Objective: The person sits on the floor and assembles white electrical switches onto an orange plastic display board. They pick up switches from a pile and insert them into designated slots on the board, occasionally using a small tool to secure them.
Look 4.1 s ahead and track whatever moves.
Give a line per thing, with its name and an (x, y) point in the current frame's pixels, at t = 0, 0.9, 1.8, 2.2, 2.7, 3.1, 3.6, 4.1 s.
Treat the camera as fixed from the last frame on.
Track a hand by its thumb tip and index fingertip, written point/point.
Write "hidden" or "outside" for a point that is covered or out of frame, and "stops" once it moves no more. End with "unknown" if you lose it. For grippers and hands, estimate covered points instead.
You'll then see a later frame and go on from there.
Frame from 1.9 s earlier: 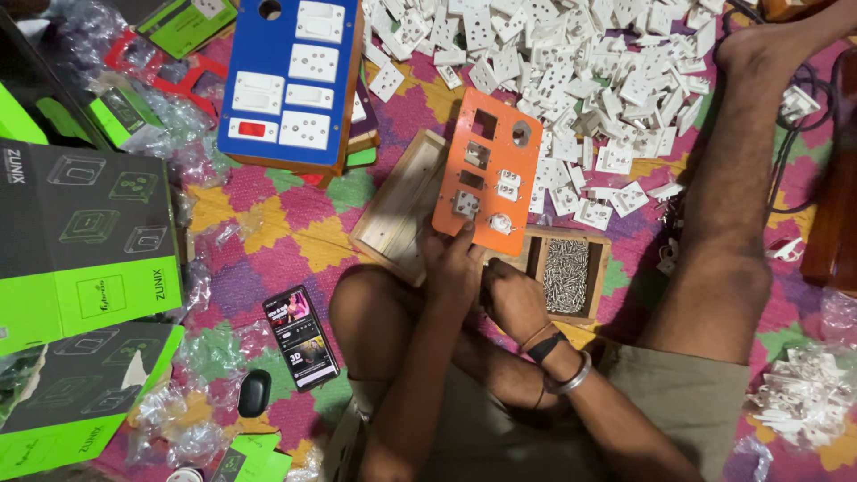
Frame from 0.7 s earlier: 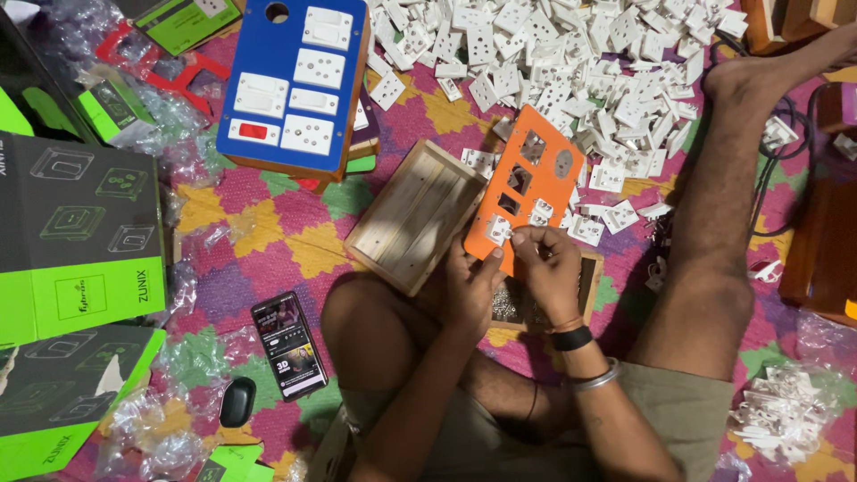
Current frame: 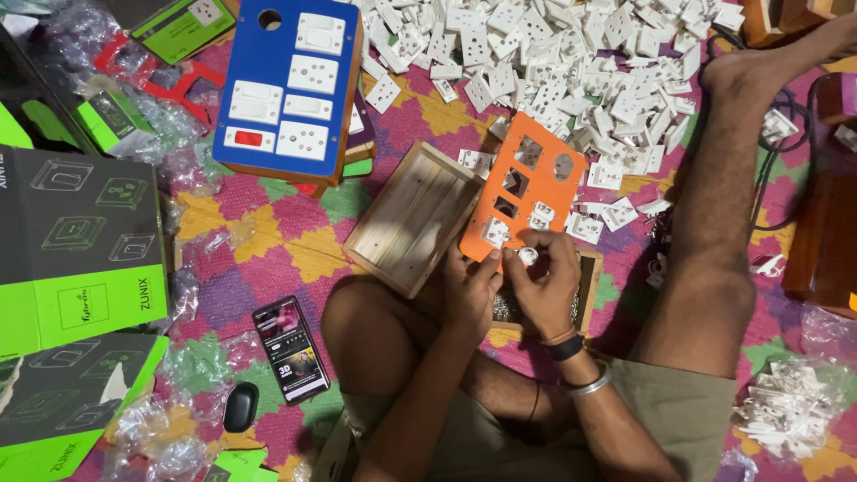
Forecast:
orange switch board panel: (524, 191) (519, 190) (481, 176) (485, 176) (512, 184) (543, 194) (543, 197) (550, 198)
left hand: (494, 255)/(479, 231) (491, 250)/(477, 231) (460, 237)/(442, 213) (462, 237)/(449, 216) (482, 242)/(471, 219) (507, 251)/(501, 232) (514, 253)/(507, 233) (516, 257)/(507, 234)
right hand: (509, 251)/(519, 242) (501, 256)/(516, 240) (489, 301)/(486, 292) (484, 299)/(486, 289) (510, 297)/(507, 287) (510, 223)/(507, 222) (513, 224)/(513, 223) (523, 210)/(524, 209)

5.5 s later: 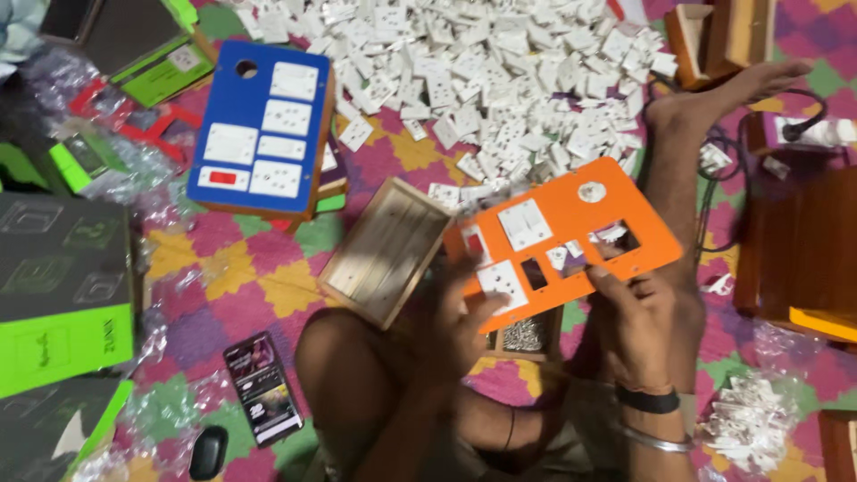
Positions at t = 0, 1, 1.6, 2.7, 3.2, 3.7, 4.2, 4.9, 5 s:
orange switch board panel: (562, 244) (382, 218) (412, 220) (456, 215) (487, 215) (493, 231) (509, 244) (490, 238) (486, 239)
narrow white switch: hidden (531, 252) (529, 173) (457, 254) (483, 252) (490, 266) (507, 275) (489, 268) (485, 268)
left hand: (481, 303)/(492, 289) (315, 261)/(339, 231) (344, 255)/(367, 228) (389, 258)/(410, 239) (415, 243)/(423, 220) (422, 256)/(438, 235) (447, 277)/(459, 258) (421, 261)/(433, 243) (421, 261)/(430, 244)
right hand: (601, 271)/(596, 251) (539, 248)/(532, 235) (524, 174)/(533, 159) (528, 315)/(529, 299) (531, 319)/(540, 314) (536, 310)/(532, 302) (518, 295)/(516, 290) (516, 323)/(518, 313) (521, 320)/(519, 309)

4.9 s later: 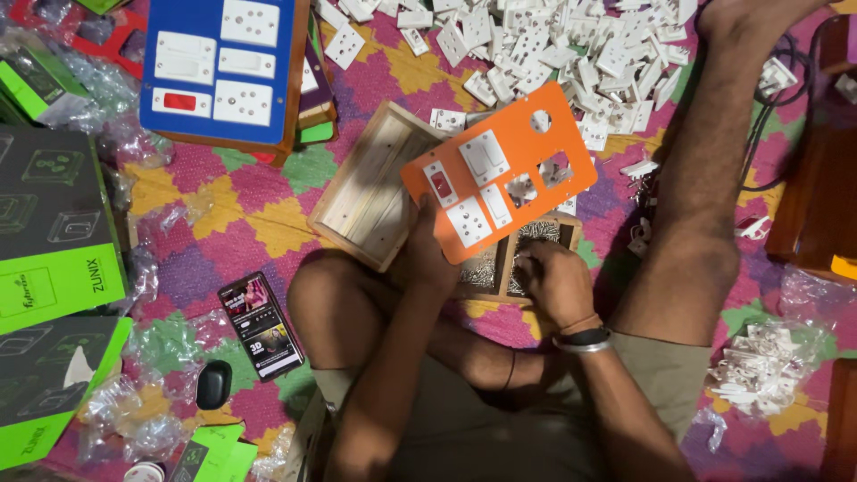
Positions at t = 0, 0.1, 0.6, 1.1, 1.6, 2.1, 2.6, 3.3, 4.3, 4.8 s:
orange switch board panel: (499, 173) (495, 173) (536, 203) (539, 205) (507, 184) (490, 174) (491, 175) (536, 206) (545, 193) (565, 214)
narrow white switch: (497, 206) (492, 206) (527, 229) (529, 236) (506, 213) (489, 206) (489, 206) (525, 237) (531, 218) (546, 238)
left hand: (423, 198)/(437, 178) (422, 198)/(433, 178) (462, 212)/(475, 198) (471, 214)/(483, 197) (439, 198)/(462, 186) (419, 197)/(433, 178) (420, 197)/(437, 180) (469, 221)/(467, 203) (462, 211)/(469, 200) (539, 319)/(552, 241)
right hand: (522, 263)/(525, 253) (528, 261)/(527, 250) (542, 237)/(537, 228) (539, 228)/(540, 222) (542, 257)/(542, 247) (522, 276)/(526, 262) (531, 264)/(526, 253) (537, 228)/(533, 222) (585, 213)/(590, 194) (594, 198)/(596, 191)

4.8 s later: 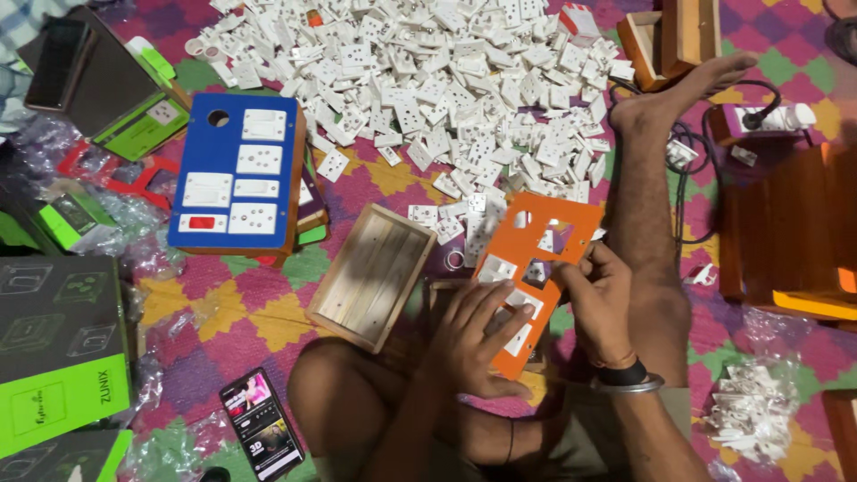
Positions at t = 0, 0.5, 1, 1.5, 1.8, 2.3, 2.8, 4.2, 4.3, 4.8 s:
orange switch board panel: (536, 281) (474, 262) (407, 245) (435, 249) (448, 249) (466, 251) (477, 257) (411, 238) (408, 239) (428, 244)
narrow white switch: (524, 304) (450, 272) (384, 259) (414, 260) (430, 260) (448, 262) (465, 270) (391, 252) (389, 254) (411, 254)
left hand: (530, 383)/(528, 306) (459, 323)/(453, 297) (384, 300)/(382, 273) (409, 302)/(405, 278) (424, 301)/(419, 278) (442, 306)/(443, 295) (457, 314)/(461, 298) (402, 292)/(394, 274) (391, 295)/(378, 270) (411, 288)/(408, 275)
right hand: (560, 265)/(560, 258) (475, 242)/(480, 231) (458, 343)/(452, 332) (446, 363)/(441, 352) (475, 354)/(470, 348) (489, 283)/(487, 276) (483, 275)/(480, 276) (478, 330)/(465, 318) (467, 349)/(455, 334) (456, 355)/(451, 342)

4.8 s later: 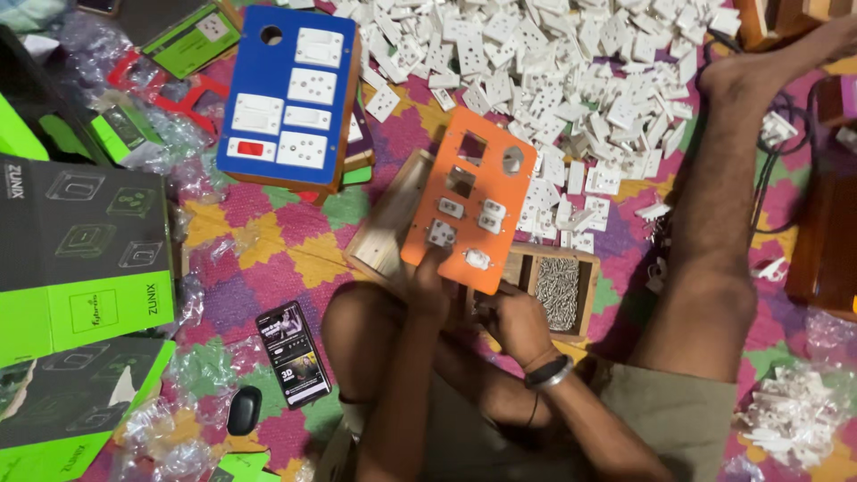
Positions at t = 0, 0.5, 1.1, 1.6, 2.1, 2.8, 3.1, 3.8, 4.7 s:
orange switch board panel: (470, 199) (527, 226) (539, 237) (543, 239) (551, 242) (561, 237) (589, 224) (454, 205) (514, 217)
narrow white switch: (451, 208) (512, 225) (527, 239) (534, 243) (541, 246) (559, 252) (567, 254) (448, 231) (508, 245)
white five-pin socket: hidden hidden hidden hidden hidden hidden hidden (584, 179) (536, 233)
left hand: (447, 243)/(445, 228) (493, 261)/(497, 241) (510, 275)/(517, 240) (514, 280)/(523, 253) (518, 284)/(527, 242) (522, 297)/(538, 251) (488, 242)/(483, 216) (379, 225)/(404, 201) (441, 226)/(460, 209)
right hand: (484, 315)/(480, 301) (532, 244)/(529, 238) (530, 230)/(528, 228) (533, 226)/(541, 230) (547, 224)/(566, 222) (594, 229)/(597, 210) (622, 241)/(620, 216) (578, 185)/(584, 153) (548, 220)/(553, 211)

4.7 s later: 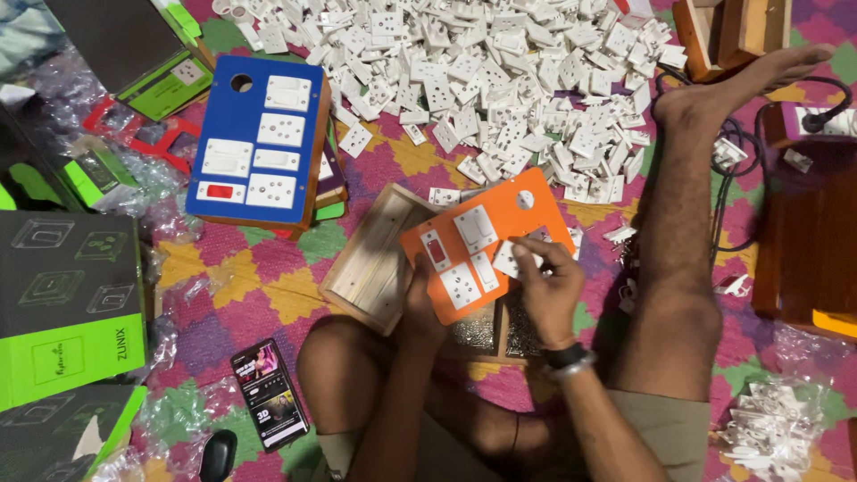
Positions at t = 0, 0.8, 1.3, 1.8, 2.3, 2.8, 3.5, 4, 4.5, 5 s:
orange switch board panel: (489, 245) (490, 252) (470, 235) (476, 240) (483, 244) (491, 250) (481, 236) (498, 252) (514, 265) (502, 253)
narrow white switch: (485, 272) (489, 276) (468, 263) (474, 269) (481, 273) (490, 279) (478, 268) (493, 280) (507, 291) (492, 282)
white five-pin socket: (510, 260) (509, 263) (492, 250) (499, 255) (506, 261) (516, 266) (502, 252) (519, 269) (531, 284) (520, 270)
left hand: (418, 257)/(436, 239) (420, 259)/(434, 238) (396, 256)/(413, 234) (403, 257)/(417, 235) (412, 259)/(427, 237) (421, 263)/(435, 242) (404, 256)/(420, 239) (427, 260)/(439, 240) (446, 267)/(467, 254) (424, 265)/(445, 247)
right hand: (521, 247)/(526, 237) (517, 256)/(522, 246) (514, 332)/(519, 321) (534, 326)/(537, 322) (529, 295)/(530, 287) (528, 284)/(523, 276) (519, 332)/(524, 312) (546, 299)/(544, 289) (536, 275)/(536, 268) (569, 265)/(587, 243)

